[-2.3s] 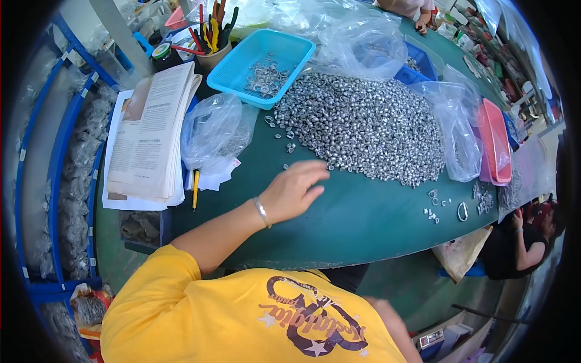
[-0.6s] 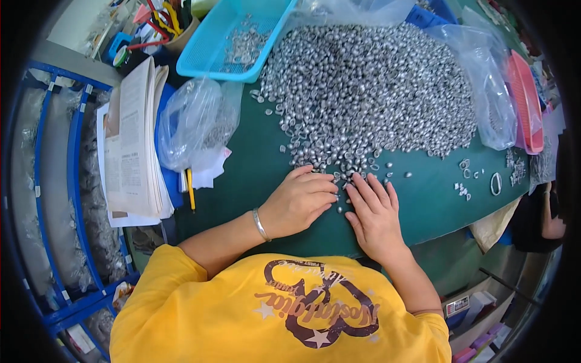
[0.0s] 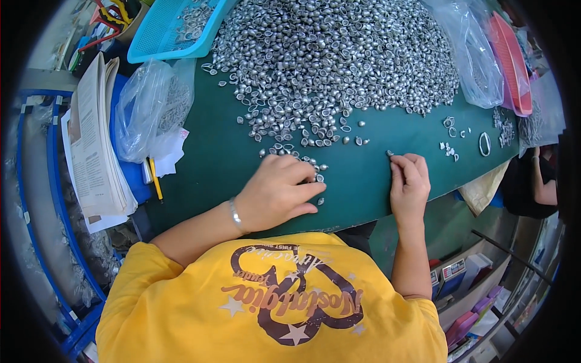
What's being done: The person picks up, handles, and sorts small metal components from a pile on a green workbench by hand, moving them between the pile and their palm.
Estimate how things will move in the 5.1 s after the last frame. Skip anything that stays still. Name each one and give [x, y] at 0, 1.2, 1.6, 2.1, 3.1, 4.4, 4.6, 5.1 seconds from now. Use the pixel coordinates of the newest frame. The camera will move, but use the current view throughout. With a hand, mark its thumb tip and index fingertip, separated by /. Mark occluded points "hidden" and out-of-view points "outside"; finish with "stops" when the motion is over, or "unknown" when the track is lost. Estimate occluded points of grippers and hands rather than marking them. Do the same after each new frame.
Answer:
small silver metal cap: [389, 153] [367, 153] [352, 170] [351, 180] hidden hidden hidden hidden
small silver metal cap: hidden [355, 158] [343, 167] [340, 176] hidden hidden hidden hidden
small silver metal cap: [320, 201] [320, 201] [320, 201] [323, 199] [328, 194] [328, 166] [331, 179] [346, 179]
small silver metal cap: hidden hidden hidden hidden hidden [317, 168] [312, 170] [313, 181]
left hand: [311, 205]/[319, 191] [349, 159]/[355, 151] [338, 171]/[344, 160] [334, 180]/[339, 170] [298, 156]/[298, 147] [310, 175]/[317, 166] [303, 176]/[312, 167] [306, 185]/[317, 173]
right hand: [398, 164]/[398, 157] [368, 159]/[382, 147] [350, 178]/[379, 159] [354, 185]/[362, 164] [334, 197]/[338, 186] [330, 170]/[335, 159] [329, 182]/[334, 171] [359, 173]/[345, 170]

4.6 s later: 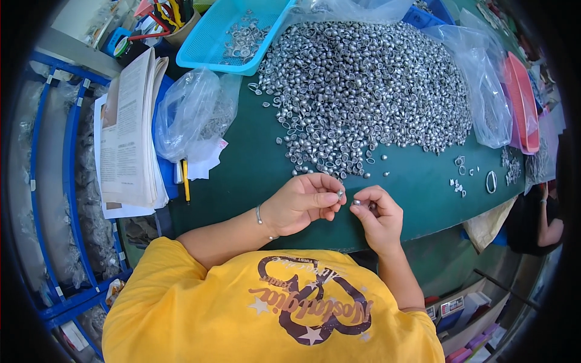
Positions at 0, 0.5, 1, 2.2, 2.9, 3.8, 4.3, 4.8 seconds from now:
small silver metal cap: [357, 202] [369, 203] hidden hidden hidden hidden hidden hidden
small silver metal cap: hidden hidden hidden hidden hidden [348, 181] [369, 204] [373, 197]
small silver metal cap: hidden hidden hidden hidden hidden [333, 180] [350, 188] [348, 199]
left hand: [332, 197]/[340, 190] [333, 206]/[344, 197] [324, 181]/[326, 181] [343, 196]/[351, 193] [341, 195]/[348, 196] [329, 184]/[327, 179] [345, 194]/[346, 188] [342, 201]/[346, 193]
right hand: [352, 207]/[358, 197] [379, 200]/[368, 197] [377, 185]/[379, 179] [362, 207]/[364, 195] [354, 208]/[357, 198] [352, 184]/[356, 180] [369, 204]/[366, 198] [363, 198]/[358, 198]

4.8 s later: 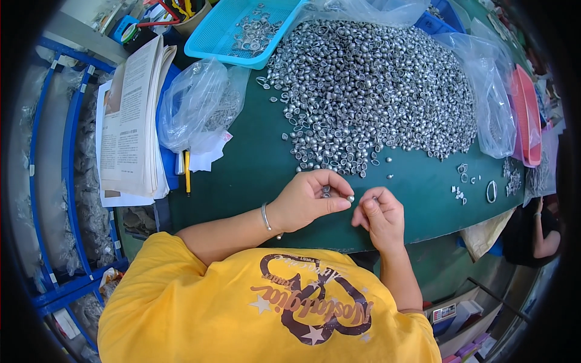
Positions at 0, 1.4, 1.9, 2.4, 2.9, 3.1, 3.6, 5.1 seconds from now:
left hand: [345, 201]/[349, 193] [342, 207]/[345, 200] [343, 206]/[348, 199] [342, 209]/[347, 204] [331, 176]/[334, 171] [340, 177]/[340, 173] [341, 174]/[341, 173] [348, 175]/[344, 174]
right hand: [365, 198]/[360, 199] [348, 213]/[346, 199] [353, 205]/[354, 200] [354, 208]/[356, 203] [375, 195]/[371, 192] [371, 180]/[365, 174] [365, 179]/[366, 176] [359, 180]/[360, 175]

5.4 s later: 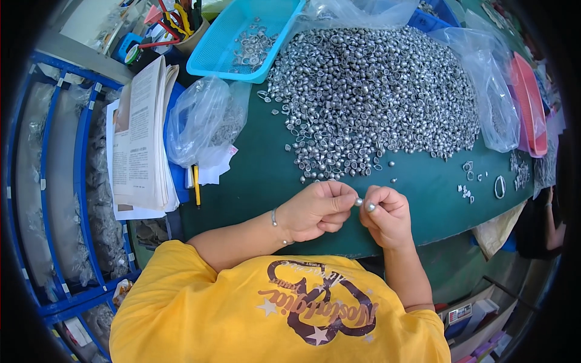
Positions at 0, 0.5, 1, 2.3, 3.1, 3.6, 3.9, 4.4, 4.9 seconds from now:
small silver metal cap: hidden hidden [339, 189] [336, 200] [334, 206] [356, 210] hidden hidden hidden
small silver metal cap: hidden hidden hidden hidden hidden hidden hidden [319, 194] [303, 178]
left hand: [348, 195]/[353, 201] [297, 168]/[299, 166] [319, 182]/[319, 182] [322, 192]/[321, 187] [324, 204]/[326, 196] [316, 196]/[330, 195] [305, 191]/[310, 184] [313, 195]/[318, 195] [297, 178]/[305, 172]
right hand: [373, 205]/[372, 206] [359, 193]/[360, 193] [344, 191]/[346, 186] [345, 200]/[344, 200] [340, 210]/[339, 201] [365, 206]/[356, 203] [336, 207]/[334, 202] [369, 197]/[361, 202] [334, 187]/[341, 186]

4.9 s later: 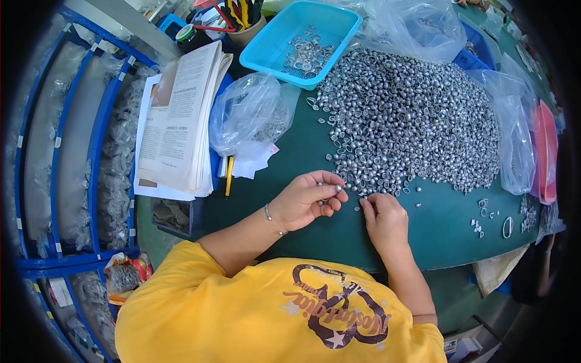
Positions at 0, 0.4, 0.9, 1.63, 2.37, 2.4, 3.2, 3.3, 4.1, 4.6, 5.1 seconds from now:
small silver metal cap: [363, 196] [404, 215] hidden hidden hidden hidden hidden hidden hidden hidden hidden
small silver metal cap: hidden hidden hidden hidden hidden hidden [379, 202] [392, 202] hidden hidden hidden
small silver metal cap: hidden hidden hidden hidden hidden hidden hidden hidden [366, 201] [386, 212] [369, 211]
left hand: [332, 187]/[341, 183] [327, 190]/[340, 185] [334, 187]/[334, 182] [344, 202]/[353, 195] [333, 185]/[335, 183] [335, 187]/[337, 183] [343, 196]/[349, 199] [341, 195]/[347, 198] [353, 203]/[354, 197] [346, 204]/[353, 201] [353, 203]/[358, 204]
right hand: [363, 202]/[369, 202] [411, 215]/[406, 215] [377, 197]/[378, 194] [369, 200]/[372, 194] [377, 196]/[374, 197] [373, 196]/[372, 194] [386, 199]/[378, 198] [392, 197]/[384, 195] [369, 202]/[368, 197] [385, 214]/[385, 206] [368, 215]/[369, 207]

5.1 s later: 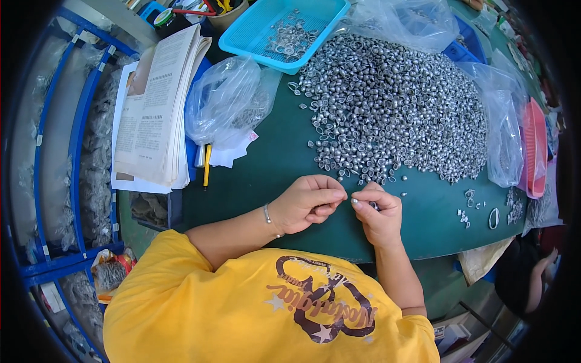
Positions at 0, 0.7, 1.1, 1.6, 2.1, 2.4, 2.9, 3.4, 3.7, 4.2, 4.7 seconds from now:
left hand: [337, 192]/[342, 194] [333, 176]/[333, 172] [336, 186]/[338, 180] [328, 179]/[332, 175] [323, 175]/[327, 172] [324, 176]/[328, 173] [323, 176]/[327, 172] [320, 170]/[322, 166] [321, 171]/[323, 166] [325, 175]/[326, 171] [341, 193]/[338, 184]
right hand: [353, 205]/[354, 196] [350, 188]/[350, 185] [395, 229]/[394, 227] [364, 313]/[360, 314] [332, 332]/[328, 327] [334, 330]/[328, 326] [343, 325]/[340, 322] [343, 325]/[338, 321] [342, 324]/[338, 320] [378, 320]/[374, 318] [368, 196]/[372, 191]

